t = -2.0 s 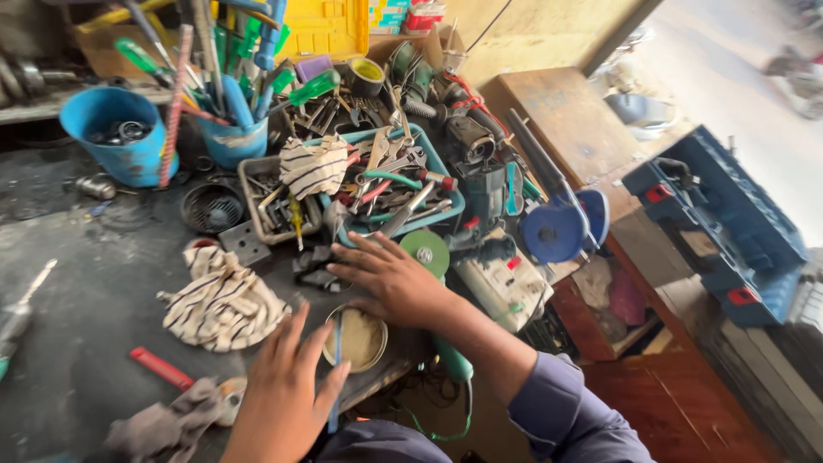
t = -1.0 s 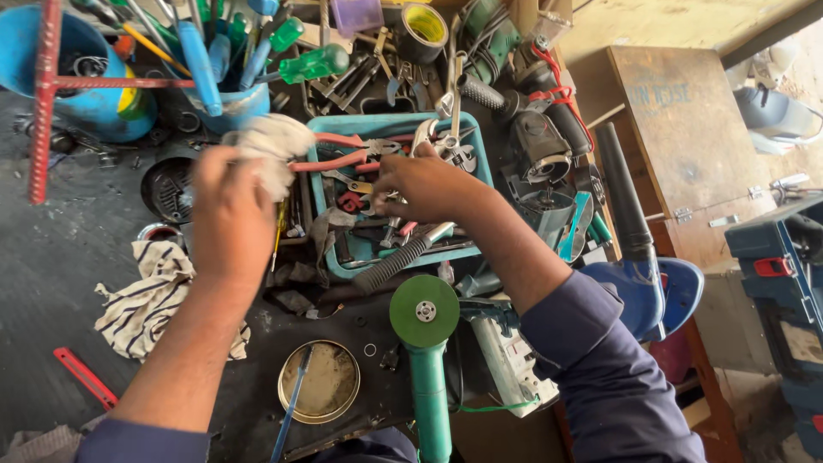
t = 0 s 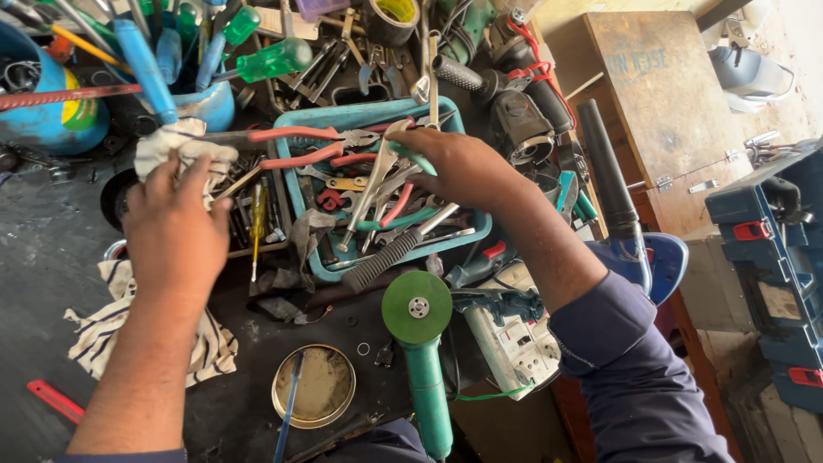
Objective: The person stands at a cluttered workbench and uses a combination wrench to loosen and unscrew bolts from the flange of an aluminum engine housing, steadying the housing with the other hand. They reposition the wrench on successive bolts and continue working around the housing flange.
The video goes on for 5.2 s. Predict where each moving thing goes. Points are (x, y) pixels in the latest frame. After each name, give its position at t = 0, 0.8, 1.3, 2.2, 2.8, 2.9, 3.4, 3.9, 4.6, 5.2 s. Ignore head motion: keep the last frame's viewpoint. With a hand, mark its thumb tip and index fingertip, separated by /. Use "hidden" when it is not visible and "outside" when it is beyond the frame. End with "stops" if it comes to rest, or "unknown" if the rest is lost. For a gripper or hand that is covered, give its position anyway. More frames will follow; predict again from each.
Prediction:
silver combination wrench: hidden hidden hidden hidden hidden hidden hidden hidden (356, 358) (470, 428)
white rag with dark stripes: (183, 154) (80, 217) stops
small yellow screwdriver: (259, 219) (256, 212) (223, 189) (256, 182) stops
bunch of locking pliers and green-handled pliers: (388, 170) (386, 157) (393, 157) (413, 157) (416, 138) (423, 128) (433, 127) (437, 151) stops
left hand: (222, 204)/(207, 163) (245, 243)/(231, 243) (222, 227)/(210, 222) (356, 270)/(368, 234) (340, 270)/(357, 232) (341, 269)/(358, 231) (383, 163)/(394, 159) (386, 174)/(395, 159) (379, 346)/(364, 346) outside/(474, 433)
right hand: (412, 183)/(392, 142) (335, 215)/(320, 199) (385, 236)/(353, 215) (424, 142)/(422, 116) (430, 113)/(431, 92) (442, 103)/(447, 86) (447, 88)/(454, 72) (562, 203)/(618, 142) (528, 390)/(538, 372) (595, 400)/(565, 395)

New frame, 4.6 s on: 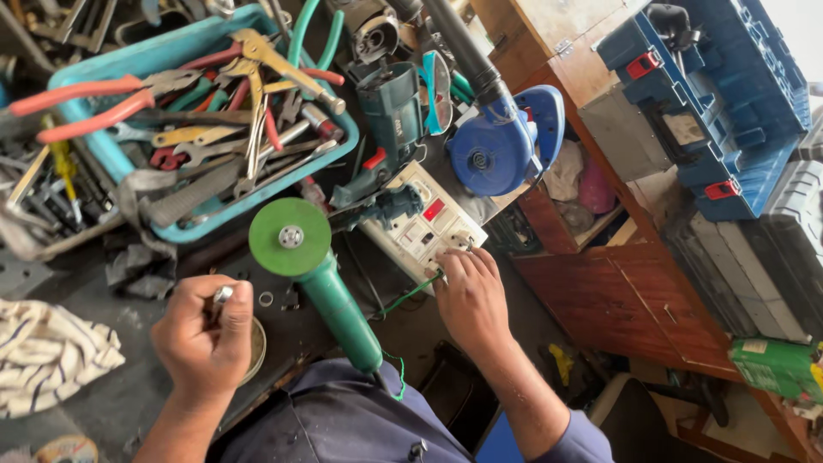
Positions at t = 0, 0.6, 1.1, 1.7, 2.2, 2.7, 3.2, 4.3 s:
silver combination wrench: (221, 304) (368, 332) (222, 260) (198, 371) outside outside outside outside
green power cord with plug: (411, 293) (348, 282) (320, 296) (321, 305) (289, 313) stops
left hand: (244, 285)/(230, 290) (375, 364)/(379, 336) (227, 252)/(219, 259) (212, 365)/(216, 352) outside outside outside outside
right hand: (438, 282)/(441, 262) (420, 254)/(398, 260) (356, 246)/(356, 223) (360, 336)/(363, 316) unknown

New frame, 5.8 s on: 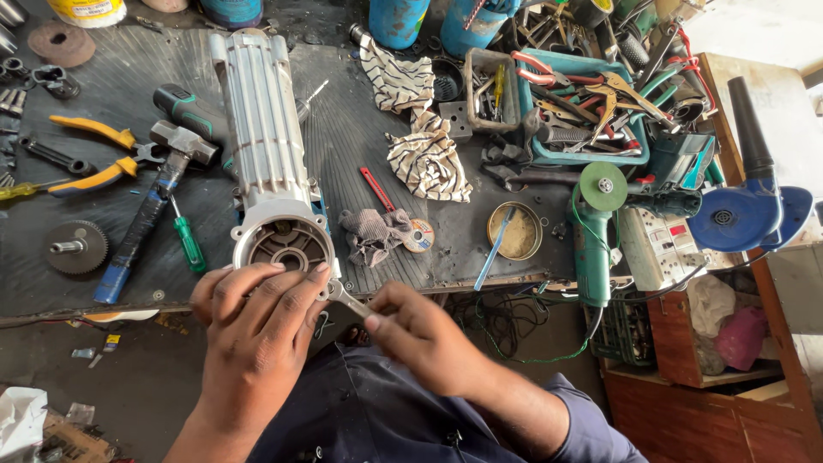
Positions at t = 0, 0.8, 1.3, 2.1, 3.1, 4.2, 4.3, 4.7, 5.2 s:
silver combination wrench: (373, 318) (385, 343) (385, 301) (381, 273) (354, 348) (389, 289) (381, 285) (383, 300) (318, 350)
left hand: (320, 301)/(326, 268) (296, 320)/(317, 272) (326, 311)/(320, 296) (323, 309)/(335, 303) (315, 309)/(334, 293) (326, 314)/(333, 310) (327, 310)/(333, 308) (323, 300)/(328, 296) (284, 311)/(325, 295)
right hand: (367, 324)/(364, 321) (381, 359)/(368, 344) (389, 315)/(376, 298) (384, 260)/(389, 283) (355, 352)/(348, 386) (399, 286)/(387, 301) (391, 278)/(382, 297) (391, 300)/(388, 326) (312, 354)/(301, 383)

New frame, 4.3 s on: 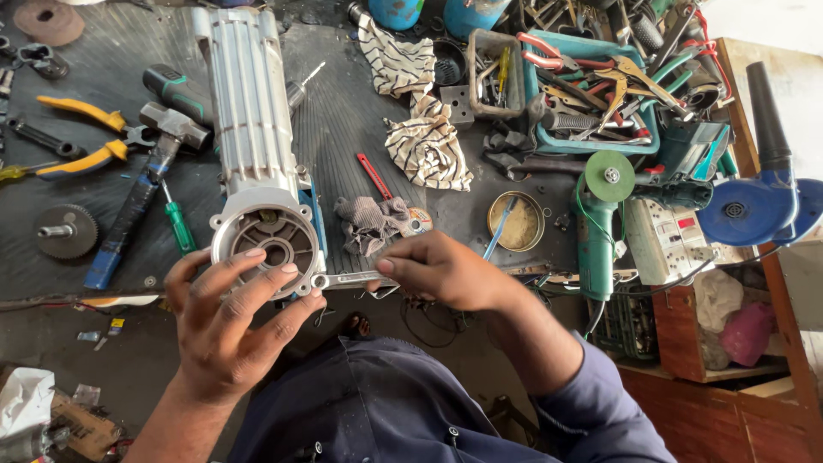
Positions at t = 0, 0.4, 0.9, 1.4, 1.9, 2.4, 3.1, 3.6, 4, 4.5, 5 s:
silver combination wrench: (373, 275) (374, 291) (306, 340) (342, 333) (322, 346) (332, 348) (377, 288) (368, 271) (276, 357) (366, 319) (331, 349)
left hand: (315, 300)/(320, 298) (310, 290)/(315, 286) (270, 300)/(311, 284) (299, 295)/(315, 284) (297, 297)/(315, 292) (292, 298)/(281, 298) (299, 301)/(311, 298) (309, 294)/(313, 291) (302, 321)/(316, 289) (283, 297)/(311, 295) (303, 307)/(318, 283)
right hand: (383, 268)/(374, 287) (381, 291)/(379, 317) (299, 345)/(289, 374) (332, 330)/(312, 361) (314, 342)/(287, 360) (326, 338)/(329, 392) (366, 292)/(379, 318) (352, 275)/(360, 306) (293, 334)/(273, 357) (346, 310)/(374, 339) (322, 325)/(345, 359)

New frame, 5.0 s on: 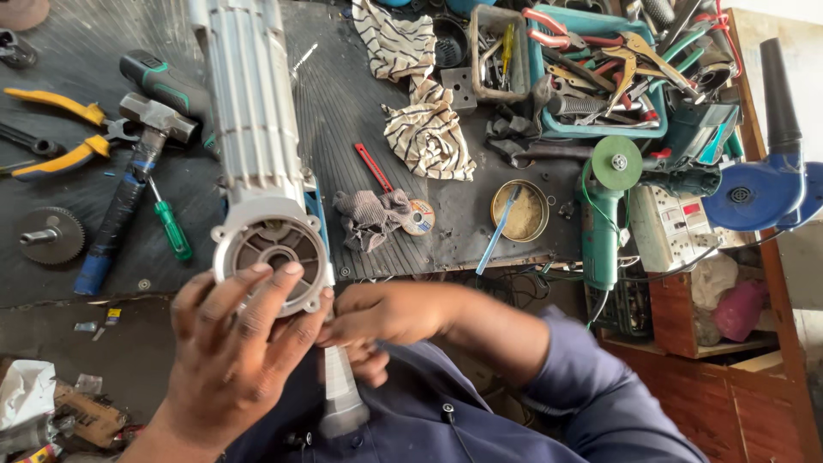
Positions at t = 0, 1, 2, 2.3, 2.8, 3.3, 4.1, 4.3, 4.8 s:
silver combination wrench: (337, 360) (385, 299) (312, 370) (306, 377) (374, 318) (381, 307) (318, 366) (372, 330) (384, 288)
left hand: (306, 319)/(322, 295) (291, 305)/(321, 297) (303, 318)/(319, 298) (282, 306)/(318, 312) (280, 309)/(312, 312) (290, 310)/(316, 295) (293, 320)/(317, 307) (285, 308)/(320, 305) (299, 312)/(318, 300)
right hand: (326, 336)/(352, 369) (347, 302)/(405, 305) (310, 335)/(318, 380) (312, 356)/(292, 388) (352, 309)/(347, 329) (343, 297)/(358, 322) (322, 340)/(318, 360) (343, 315)/(364, 347) (339, 296)/(389, 306)

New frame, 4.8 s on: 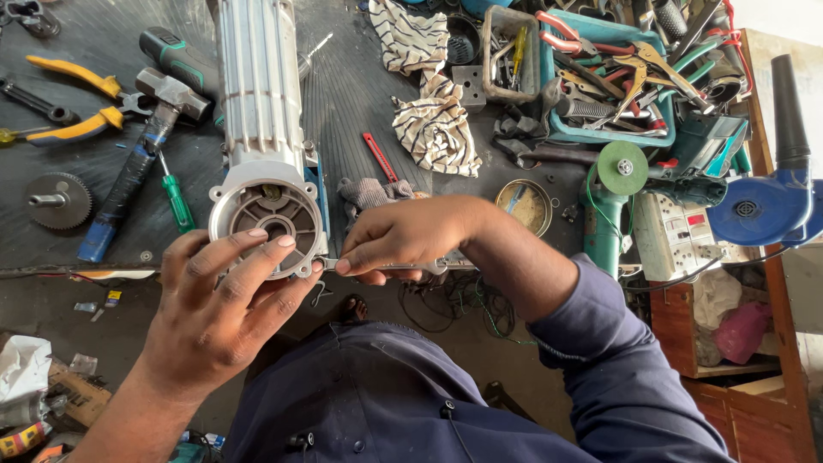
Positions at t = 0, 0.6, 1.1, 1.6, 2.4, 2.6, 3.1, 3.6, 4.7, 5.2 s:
silver combination wrench: (383, 266) (298, 361) (379, 284) (389, 259) (300, 334) (314, 333) (392, 267) (386, 247) (313, 335) (379, 295)
right hand: (338, 271)/(387, 285) (301, 306)/(286, 346) (336, 274)/(382, 296) (345, 265)/(398, 267) (309, 293)/(297, 328) (313, 293)/(301, 322) (351, 273)/(397, 276) (345, 269)/(394, 252) (312, 308)/(297, 320) (349, 280)/(377, 306)

